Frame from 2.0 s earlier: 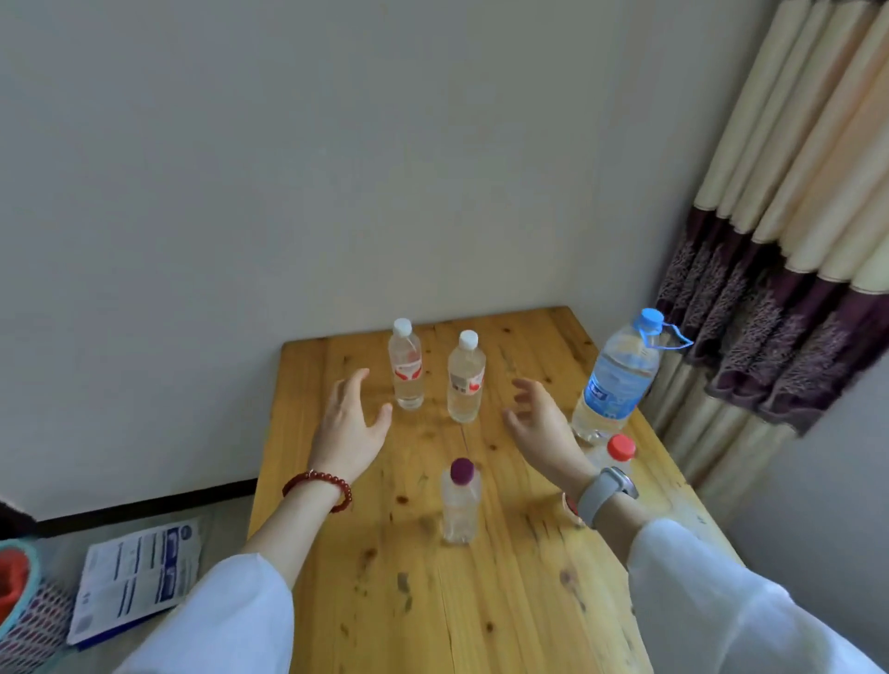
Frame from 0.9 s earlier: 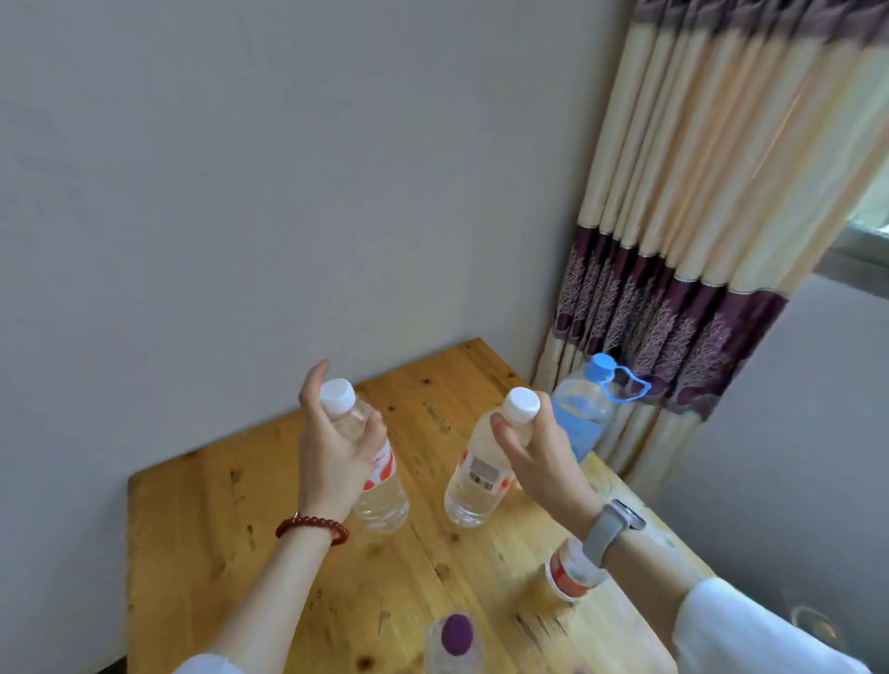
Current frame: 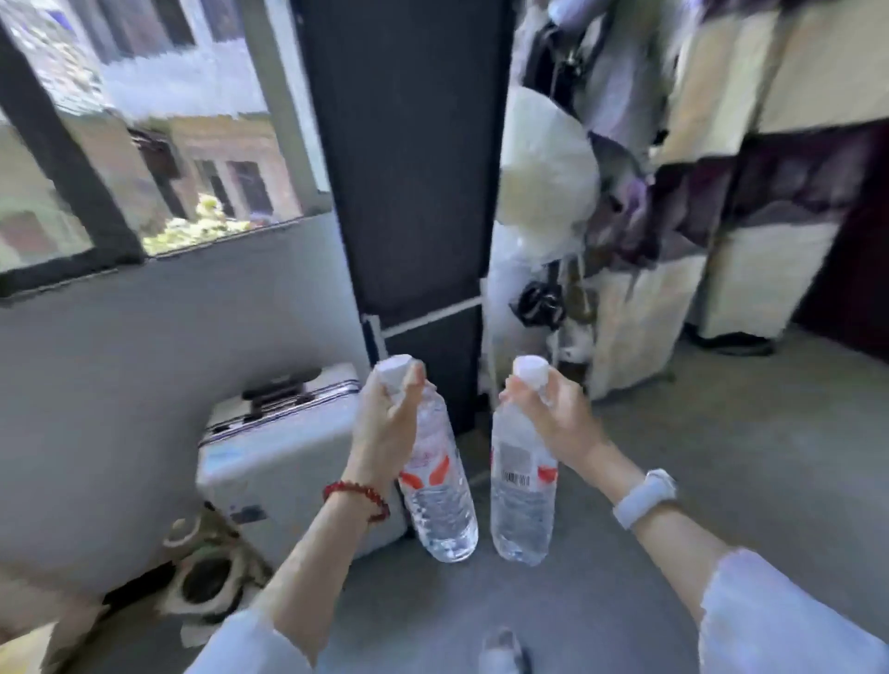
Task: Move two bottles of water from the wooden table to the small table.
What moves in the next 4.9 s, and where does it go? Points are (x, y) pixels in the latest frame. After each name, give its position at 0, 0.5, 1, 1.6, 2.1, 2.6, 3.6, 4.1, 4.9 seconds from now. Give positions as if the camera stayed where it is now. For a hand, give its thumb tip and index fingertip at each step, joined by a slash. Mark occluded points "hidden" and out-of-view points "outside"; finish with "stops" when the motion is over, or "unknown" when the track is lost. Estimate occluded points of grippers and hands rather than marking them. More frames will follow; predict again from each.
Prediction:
white-capped water bottle with red and white label: (432, 470) outside outside outside outside outside outside outside outside
white-capped water bottle with red and white label: (524, 467) outside outside outside outside outside outside outside outside
left hand: (417, 358)/(422, 397) outside outside outside outside outside outside outside outside
right hand: (504, 379)/(507, 391) outside outside outside outside outside outside outside outside

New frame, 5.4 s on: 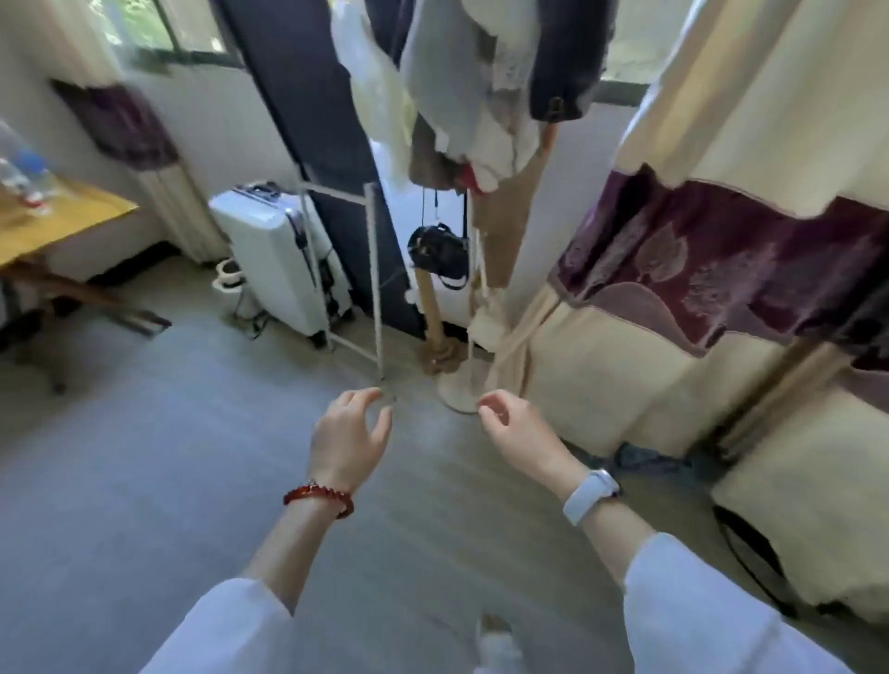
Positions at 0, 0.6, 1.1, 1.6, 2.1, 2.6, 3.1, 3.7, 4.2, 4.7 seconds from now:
purple-capped clear bottle: hidden outside outside outside outside outside (1, 164) (109, 254) (159, 443) outside
red-capped water bottle: (24, 188) (24, 188) (24, 188) (24, 188) (24, 188) (4, 195) (66, 176) (106, 307) (80, 553) outside
left hand: (394, 408)/(387, 391) (66, 280)/(63, 278) outside outside outside outside (9, 148)/outside (133, 237)/(133, 239) (203, 435)/(194, 450) outside
right hand: (490, 414)/(484, 413) (148, 260)/(148, 268) (30, 183)/(30, 190) outside outside outside (41, 148)/(46, 147) (115, 281)/(93, 290) (90, 566)/(70, 587) outside

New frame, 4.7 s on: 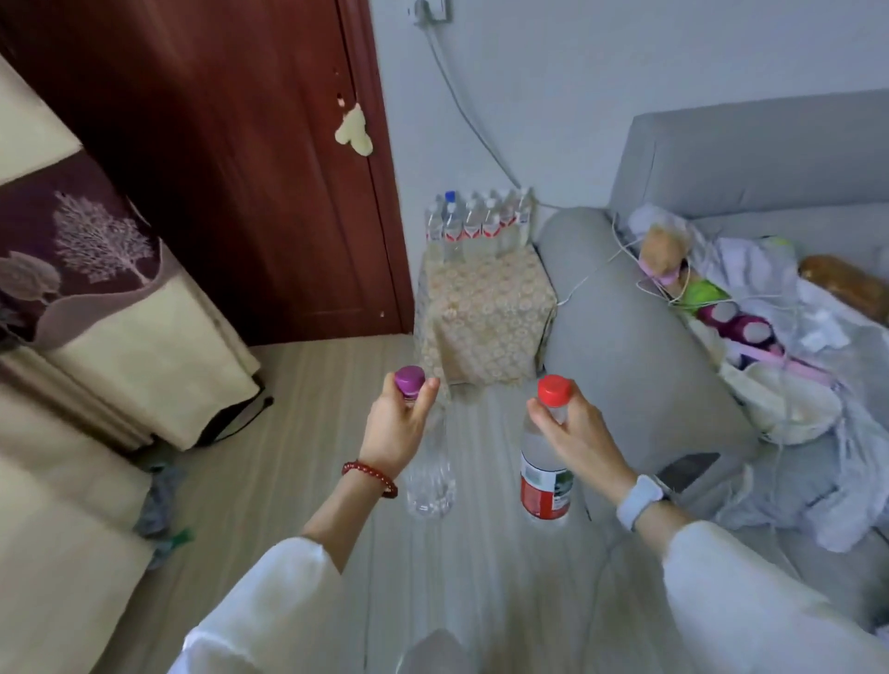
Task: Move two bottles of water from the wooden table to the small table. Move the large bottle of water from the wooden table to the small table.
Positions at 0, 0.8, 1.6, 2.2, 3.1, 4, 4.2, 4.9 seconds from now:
purple-capped clear bottle: (424, 447) (493, 206) (513, 208) (515, 201) (505, 158) hidden hidden hidden
red-capped water bottle: (547, 452) (532, 231) (527, 225) stops
left hand: (432, 374)/(421, 383) (504, 201)/(496, 202) (514, 224)/(506, 216) (503, 216)/(510, 211) (400, 185)/(391, 186) unknown
right hand: (526, 395)/(542, 399) (525, 202)/(534, 206) (523, 213)/(525, 207) (521, 211)/(523, 204) (423, 175)/(419, 179) outside unknown

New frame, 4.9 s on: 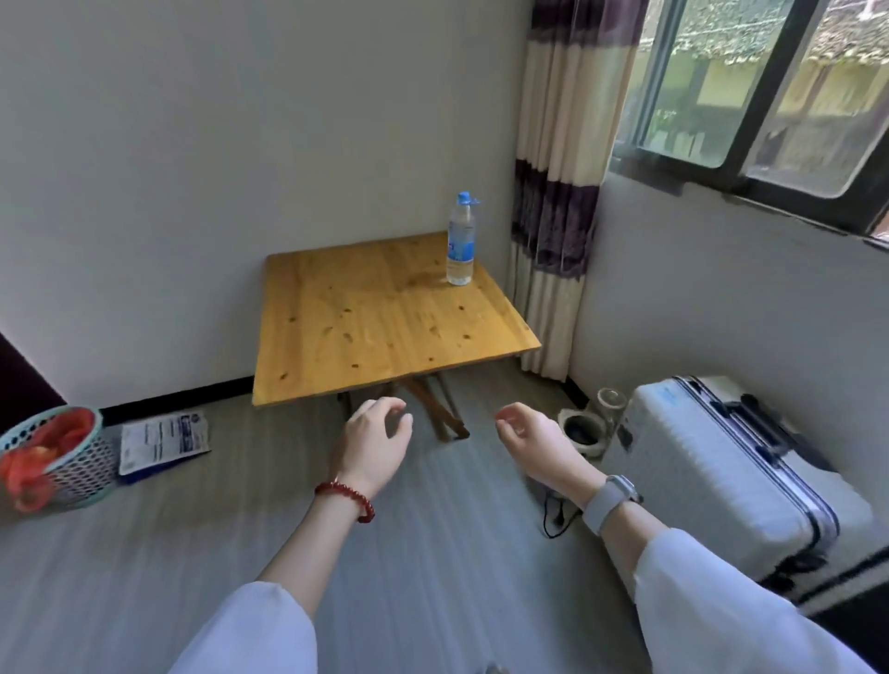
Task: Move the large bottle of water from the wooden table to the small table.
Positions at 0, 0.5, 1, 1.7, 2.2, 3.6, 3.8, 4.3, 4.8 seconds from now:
large water bottle with blue cap and label: (461, 240) (461, 240) (462, 235) (434, 267) (415, 281) outside outside hidden hidden
left hand: (404, 419)/(403, 411) (419, 240)/(419, 239) (467, 180)/(458, 180) (440, 208)/(428, 193) (407, 224)/(395, 215) outside unknown
right hand: (497, 420)/(493, 417) (486, 232)/(483, 238) (495, 210)/(495, 207) (452, 259)/(457, 241) (440, 262)/(439, 246) outside unknown

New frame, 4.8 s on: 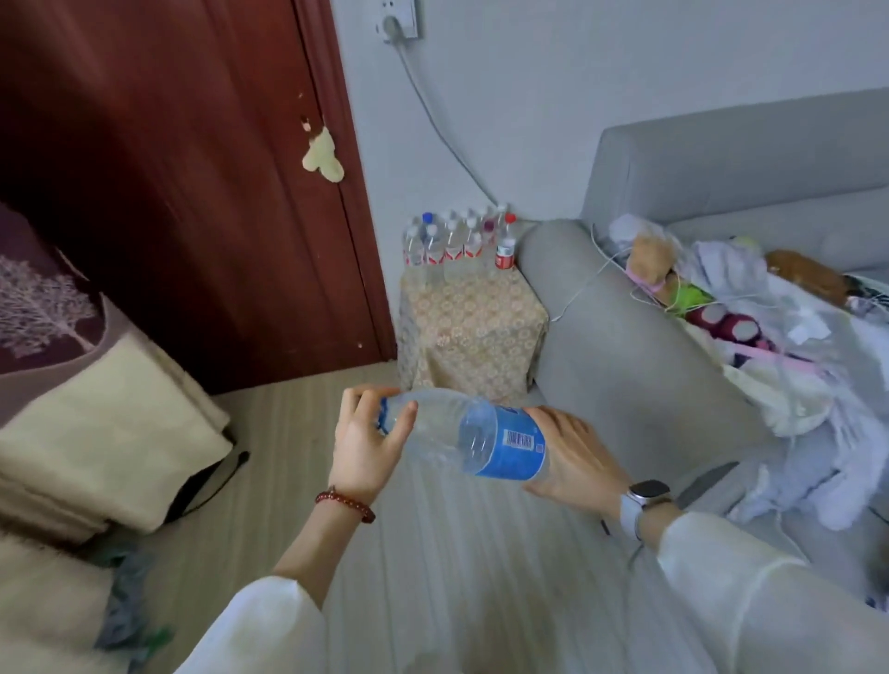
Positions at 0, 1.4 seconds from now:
large water bottle with blue cap and label: (465, 434) (431, 242)
left hand: (409, 404)/(397, 393) (433, 234)/(430, 228)
right hand: (524, 479)/(519, 417) (444, 259)/(436, 247)

